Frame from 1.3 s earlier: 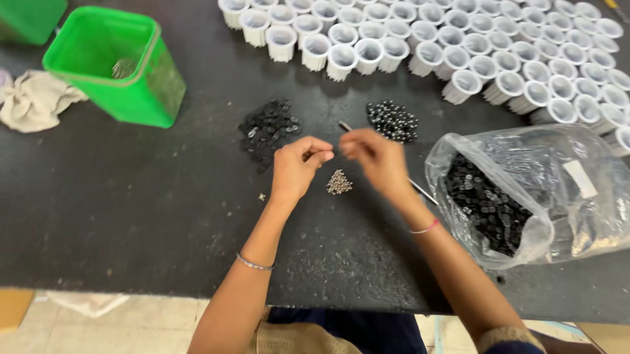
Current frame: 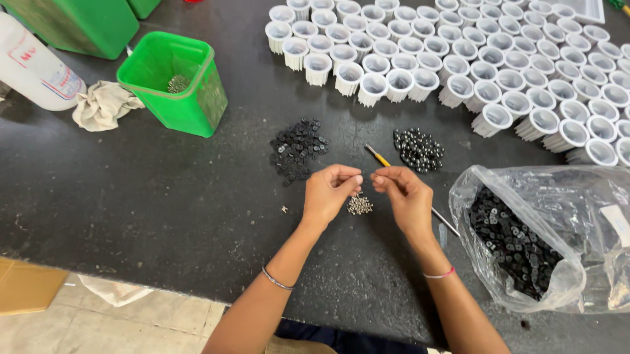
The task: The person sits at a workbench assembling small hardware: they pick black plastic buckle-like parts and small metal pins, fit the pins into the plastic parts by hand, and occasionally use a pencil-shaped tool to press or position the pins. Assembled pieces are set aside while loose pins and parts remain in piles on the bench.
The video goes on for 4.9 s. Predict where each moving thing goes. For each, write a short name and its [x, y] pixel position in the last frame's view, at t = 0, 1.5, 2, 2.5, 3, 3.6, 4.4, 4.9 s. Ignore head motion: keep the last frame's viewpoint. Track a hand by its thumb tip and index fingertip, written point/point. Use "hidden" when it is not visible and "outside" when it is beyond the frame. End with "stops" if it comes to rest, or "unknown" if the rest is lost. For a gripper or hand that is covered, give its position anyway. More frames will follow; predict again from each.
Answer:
small black plastic buckle part: [358, 175] [360, 183] [326, 166] [311, 160] [307, 164] [309, 166] [317, 174] [325, 183]
left hand: [358, 178]/[358, 173] [353, 190]/[352, 186] [326, 172]/[324, 170] [312, 165]/[310, 165] [311, 169]/[309, 169] [312, 171]/[309, 170] [317, 181]/[318, 174] [319, 187]/[321, 180]
right hand: [380, 177]/[379, 171] [364, 181]/[366, 179] [330, 202]/[333, 178] [320, 198]/[315, 194] [321, 200]/[312, 195] [327, 202]/[326, 192] [334, 193]/[339, 190] [333, 190]/[336, 182]

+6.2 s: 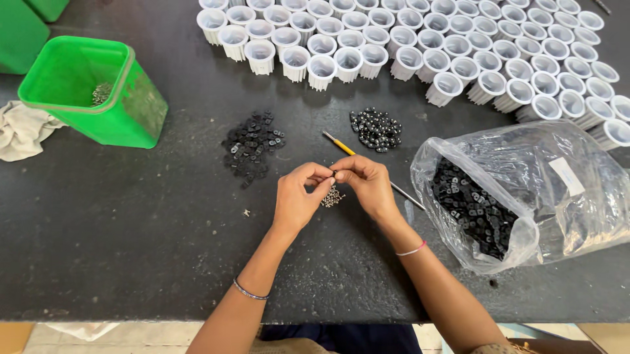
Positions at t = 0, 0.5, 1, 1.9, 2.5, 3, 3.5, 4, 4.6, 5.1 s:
small black plastic buckle part: hidden hidden hidden [280, 157] [324, 169] [325, 169] [332, 169] [339, 164] [295, 146] [296, 148]
left hand: [331, 179]/[330, 173] [306, 162]/[300, 148] [260, 154]/[260, 146] [282, 162]/[275, 159] [318, 176]/[316, 166] [323, 174]/[321, 168] [328, 173]/[327, 167] [334, 173]/[334, 165] [294, 150]/[299, 143] [295, 151]/[301, 145]
right hand: [340, 174]/[335, 169] [379, 140]/[378, 129] [361, 156]/[355, 146] [336, 194]/[333, 185] [334, 172]/[336, 167] [330, 168]/[334, 160] [337, 167]/[334, 164] [344, 166]/[341, 160] [330, 185]/[328, 175] [328, 186]/[329, 180]

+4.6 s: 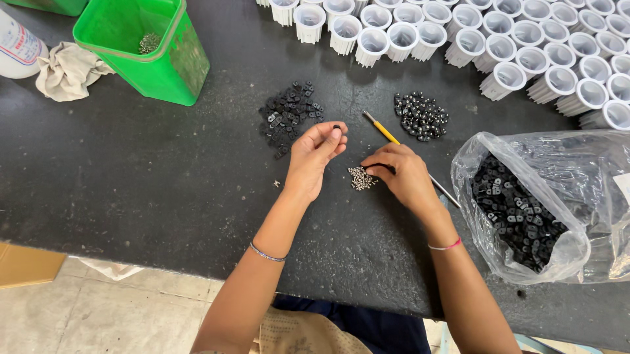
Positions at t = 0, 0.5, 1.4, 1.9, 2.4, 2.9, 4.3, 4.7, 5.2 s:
yellow pencil-shaped tool: [408, 154] [408, 154] [408, 154] [408, 154] [408, 154] [408, 154] [409, 166] [396, 178] [399, 176]
small black plastic buckle part: [338, 128] [338, 130] [356, 138] [372, 150] [374, 149] [379, 156] [334, 130] stops
left hand: [337, 132]/[342, 125] [337, 133]/[343, 128] [351, 141]/[358, 136] [362, 150]/[364, 149] [368, 155]/[367, 152] [375, 161]/[373, 158] [330, 130]/[335, 122] [327, 131]/[334, 126] [335, 134]/[339, 127]
right hand: [368, 173]/[366, 162] [365, 173]/[367, 168] [387, 150]/[384, 144] [380, 151]/[383, 146] [380, 154]/[382, 148] [384, 160]/[383, 154] [401, 159]/[405, 151] [381, 170]/[384, 160] [383, 169]/[386, 159]

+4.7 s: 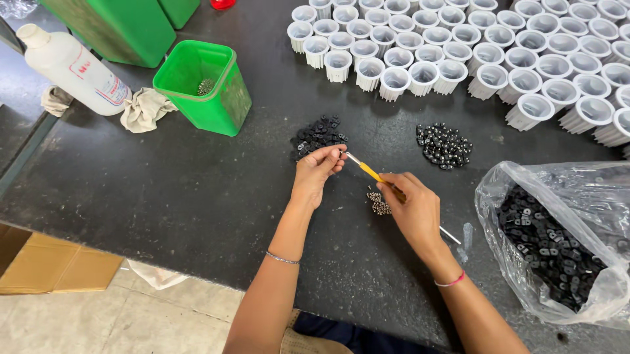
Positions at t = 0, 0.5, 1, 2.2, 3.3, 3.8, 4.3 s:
yellow pencil-shaped tool: [401, 195] [404, 193] [403, 191] [403, 185] stops
right hand: [380, 184]/[383, 175] [382, 183]/[385, 174] [387, 181]/[384, 173] [382, 178]/[391, 172] [391, 174]/[392, 173] stops

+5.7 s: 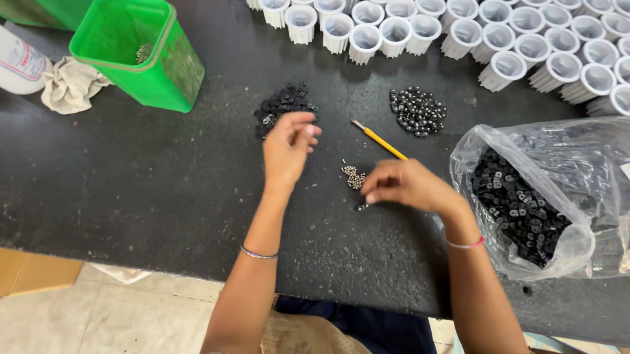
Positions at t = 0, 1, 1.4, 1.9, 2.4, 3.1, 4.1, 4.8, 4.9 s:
small black plastic buckle part: hidden [299, 148] [307, 124] [359, 147] [364, 148] [373, 149] [330, 125] [337, 125] [337, 127]
left hand: [309, 127]/[310, 117] [298, 150]/[291, 144] [307, 127]/[301, 120] [355, 152]/[355, 143] [360, 153]/[358, 148] [369, 155]/[367, 150] [327, 128]/[327, 125] [338, 130]/[341, 127] [339, 131]/[341, 128]
right hand: [369, 198]/[365, 190] [418, 130]/[421, 119] [379, 178]/[373, 168] [381, 169]/[379, 162] [371, 151]/[375, 145] [381, 150]/[375, 143] [348, 157]/[345, 150] [376, 145]/[376, 137] [376, 147]/[376, 138]

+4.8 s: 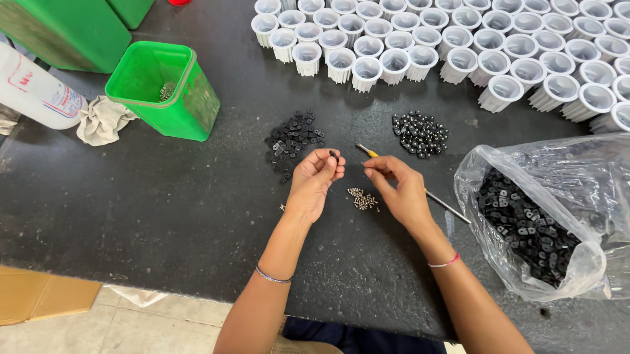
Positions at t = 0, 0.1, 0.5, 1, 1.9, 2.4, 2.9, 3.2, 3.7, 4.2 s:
yellow pencil-shaped tool: [411, 182] [411, 182] [411, 182] [411, 182] [411, 182] [411, 184] [390, 193] stops
small black plastic buckle part: [333, 154] [333, 156] [355, 164] [365, 170] [367, 173] [336, 154] [327, 157] [328, 156] [328, 160] [328, 162]
left hand: [334, 159]/[337, 156] [335, 160]/[337, 157] [352, 169]/[356, 162] [362, 176]/[359, 172] [365, 181]/[363, 170] [334, 158]/[336, 153] [323, 158]/[327, 152] [325, 158]/[328, 153] [325, 162]/[328, 155] [326, 165]/[329, 156]
right hand: [370, 172]/[370, 165] [370, 174]/[370, 166] [373, 172]/[372, 166] [372, 172]/[372, 167] [374, 170]/[369, 167] [390, 174]/[395, 168] [368, 188]/[372, 179] [370, 188]/[374, 180] [368, 189]/[374, 182] [366, 191]/[377, 180]

